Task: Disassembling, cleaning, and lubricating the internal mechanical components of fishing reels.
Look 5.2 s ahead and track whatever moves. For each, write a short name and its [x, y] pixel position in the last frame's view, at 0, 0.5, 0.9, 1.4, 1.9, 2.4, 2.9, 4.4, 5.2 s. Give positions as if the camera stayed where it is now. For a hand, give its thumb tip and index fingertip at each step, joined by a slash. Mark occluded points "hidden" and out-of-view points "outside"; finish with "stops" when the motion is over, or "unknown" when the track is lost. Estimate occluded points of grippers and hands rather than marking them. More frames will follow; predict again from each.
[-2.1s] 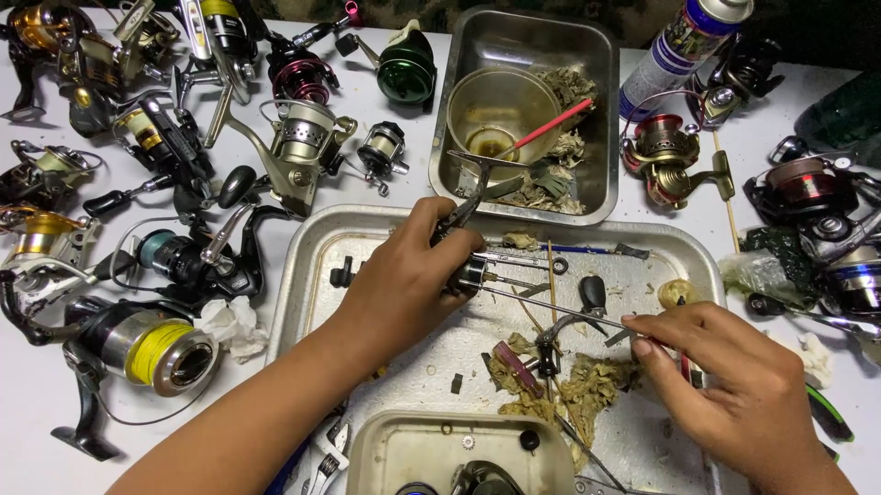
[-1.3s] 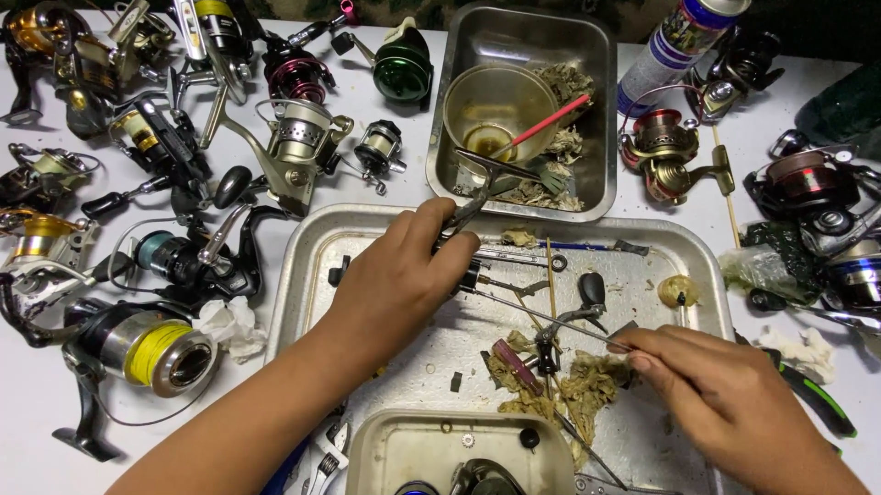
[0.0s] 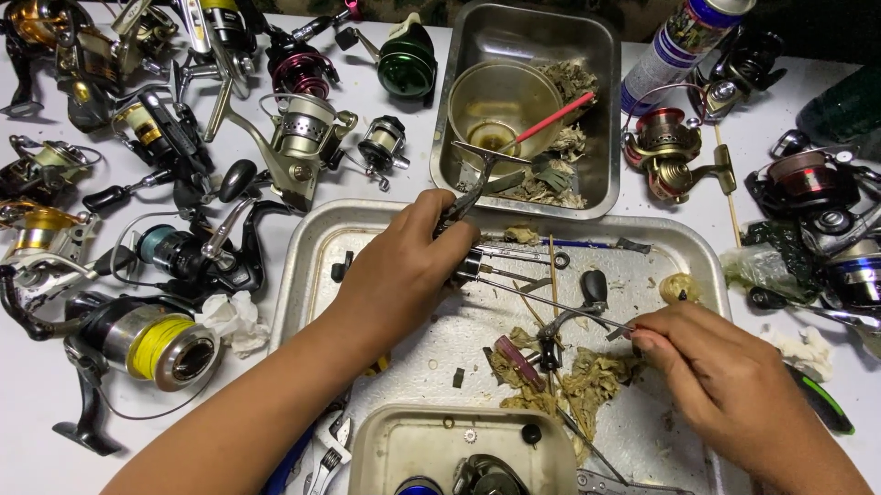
left hand: [425, 266]/[457, 236] [426, 264]/[455, 234] [423, 264]/[456, 234] [420, 258]/[450, 237] [417, 259]/[451, 238] [422, 260]/[450, 238] [428, 270]/[451, 237] [454, 292]/[457, 239] [451, 286]/[462, 237]
right hand: [644, 343]/[633, 337] [639, 342]/[627, 338] [645, 342]/[632, 339] [638, 343]/[633, 337] [644, 332]/[649, 312] [641, 344]/[632, 305] [645, 331]/[634, 325] [642, 326]/[635, 309] [635, 337]/[623, 315]

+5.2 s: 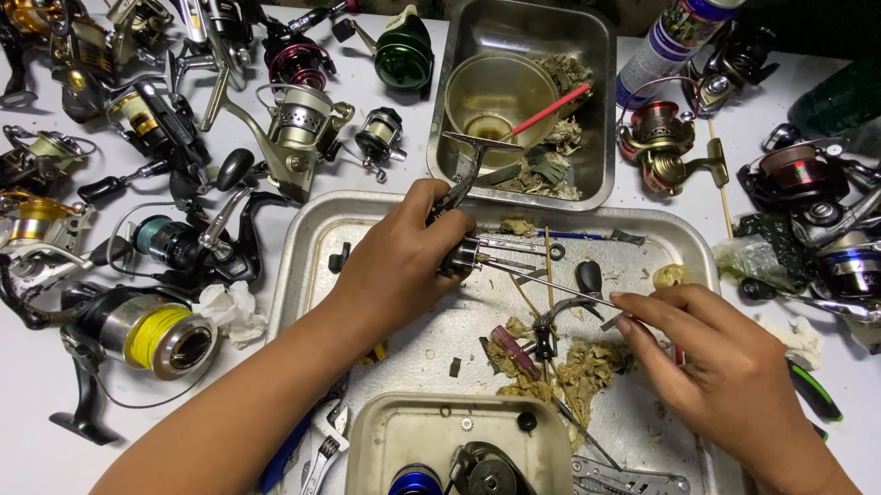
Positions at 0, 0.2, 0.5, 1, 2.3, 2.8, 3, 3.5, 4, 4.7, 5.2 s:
long thin screwdriver with red handle: [606, 304] [602, 302] [591, 313] [569, 319] [590, 320] [601, 320] [602, 308] [603, 304] [603, 299] [595, 310] [593, 307]
left hand: [447, 277]/[458, 228] [463, 275]/[466, 228] [444, 268]/[459, 230] [439, 251]/[459, 240] [444, 244]/[471, 240] [442, 236]/[464, 231] [437, 229]/[455, 219] [428, 234]/[457, 220] [441, 269]/[456, 219] [439, 276]/[453, 229] [424, 258]/[448, 231]
right hand: [628, 325]/[616, 304] [625, 326]/[612, 302] [624, 343]/[594, 314] [616, 346]/[576, 314] [604, 344]/[592, 318] [634, 334]/[624, 357] [622, 325]/[640, 315] [625, 323]/[636, 304] [635, 321]/[636, 294] [621, 324]/[600, 331] [619, 321]/[603, 324]

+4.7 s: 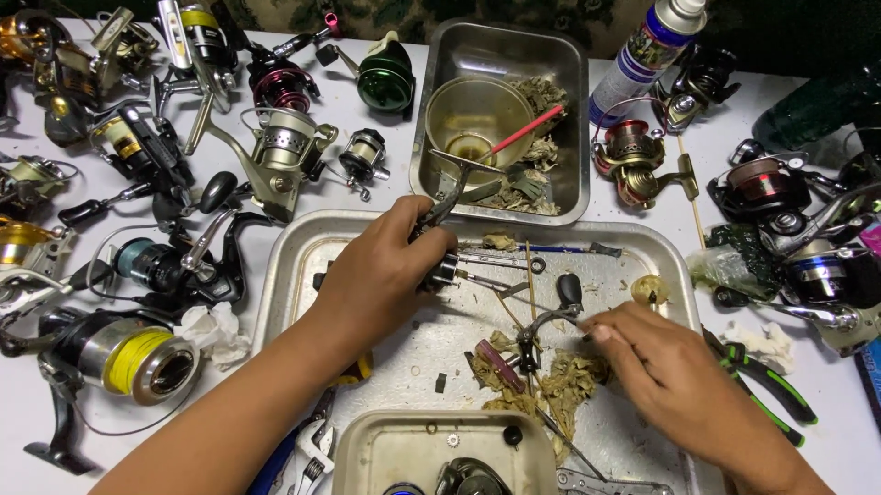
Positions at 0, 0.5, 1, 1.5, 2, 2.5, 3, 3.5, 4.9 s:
dark spinning reel body: [432, 260] [433, 262] [432, 261] [433, 262] [433, 262] [432, 265] [435, 265] [435, 267] [446, 276]
left hand: [423, 292]/[435, 246] [408, 275]/[431, 248] [429, 296]/[439, 243] [437, 292]/[442, 247] [427, 295]/[441, 244] [434, 294]/[443, 249] [435, 293]/[444, 247] [435, 292]/[441, 248] [413, 280]/[441, 262]
right hand: [600, 335]/[582, 342] [598, 332]/[584, 335] [605, 336]/[602, 321] [606, 331]/[609, 310] [597, 334]/[596, 293] [606, 330]/[600, 315] [614, 322]/[616, 311] [595, 330]/[602, 310] [601, 319]/[603, 300]

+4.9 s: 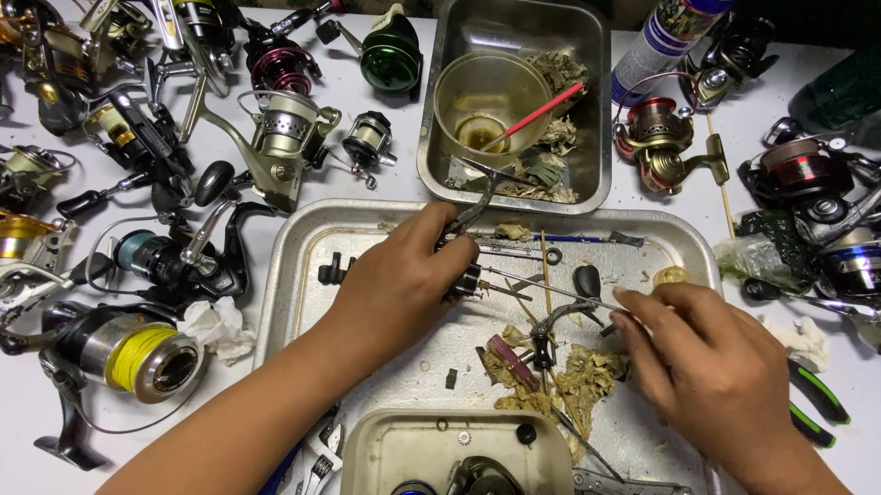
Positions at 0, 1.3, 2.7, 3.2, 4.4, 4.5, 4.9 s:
dark spinning reel body: [457, 268] [457, 262] [461, 279] [465, 286] [456, 271] [457, 272] [462, 277]
long thin screwdriver with red handle: [602, 304] [589, 322] stops
left hand: [422, 272]/[452, 254] [426, 273]/[445, 250] [464, 302]/[470, 263] [466, 312]/[473, 279] [453, 292]/[455, 256] [453, 294]/[458, 255] [452, 304]/[460, 258]
right hand: [622, 314]/[625, 294] [609, 330]/[612, 322] [605, 330]/[598, 317] [607, 328]/[602, 315] [603, 332]/[593, 324] stops

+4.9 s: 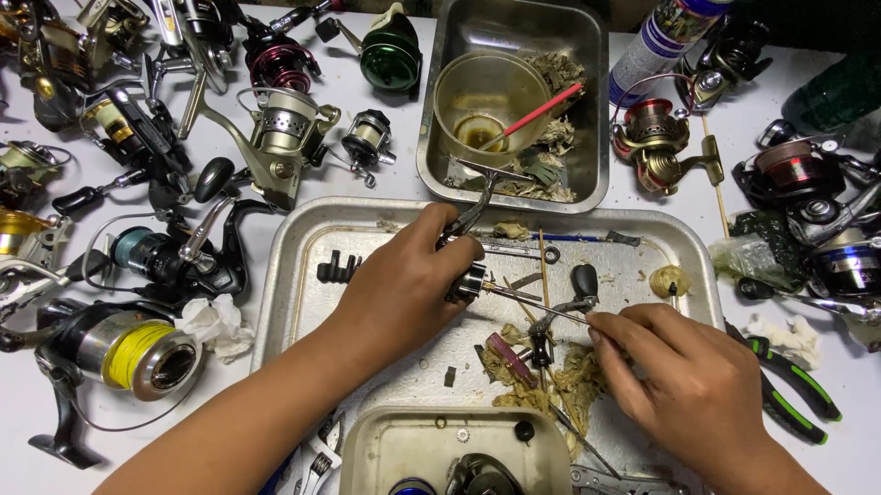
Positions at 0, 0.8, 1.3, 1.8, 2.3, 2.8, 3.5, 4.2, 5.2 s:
dark spinning reel body: [461, 275] [467, 278] [469, 279] [464, 279] [466, 287] [458, 271] [460, 267] [467, 276] [425, 224]
long thin screwdriver with red handle: [581, 320] [582, 322] [579, 322] [580, 313] [580, 319] [583, 344] [593, 389] [606, 402] [606, 402]
left hand: [451, 302]/[459, 256] [448, 302]/[462, 266] [451, 301]/[462, 268] [466, 306]/[476, 267] [464, 312]/[475, 280] [449, 294]/[461, 260] [470, 297]/[479, 257] [492, 305]/[496, 261] [474, 245]/[462, 209]
right hand: [601, 331]/[593, 321] [595, 326]/[602, 327] [598, 331]/[596, 328] [594, 324]/[594, 314] [591, 330]/[589, 319] [593, 358]/[594, 346] [602, 359]/[641, 384] [487, 318]/[481, 257] [545, 300]/[532, 279]

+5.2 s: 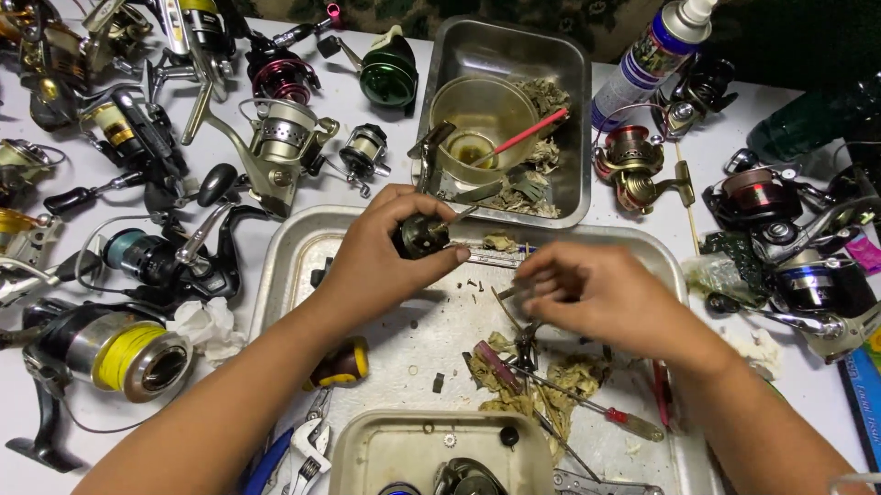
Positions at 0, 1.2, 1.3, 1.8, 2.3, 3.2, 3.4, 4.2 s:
dark spinning reel body: [420, 235] [462, 273] [464, 276] [468, 278] [469, 279] [423, 212] [413, 206] [407, 206]
left hand: [466, 256]/[455, 222] [492, 314]/[504, 255] [490, 316]/[505, 257] [491, 311]/[504, 258] [487, 308]/[504, 256] [432, 211]/[447, 193] [419, 200]/[435, 177] [405, 194]/[419, 158]
right hand: [531, 310]/[519, 290] [501, 286]/[490, 275] [505, 287]/[496, 276] [514, 289]/[504, 277] [514, 288]/[506, 275] [561, 295]/[553, 271] [572, 304]/[548, 262] [610, 349]/[599, 319]

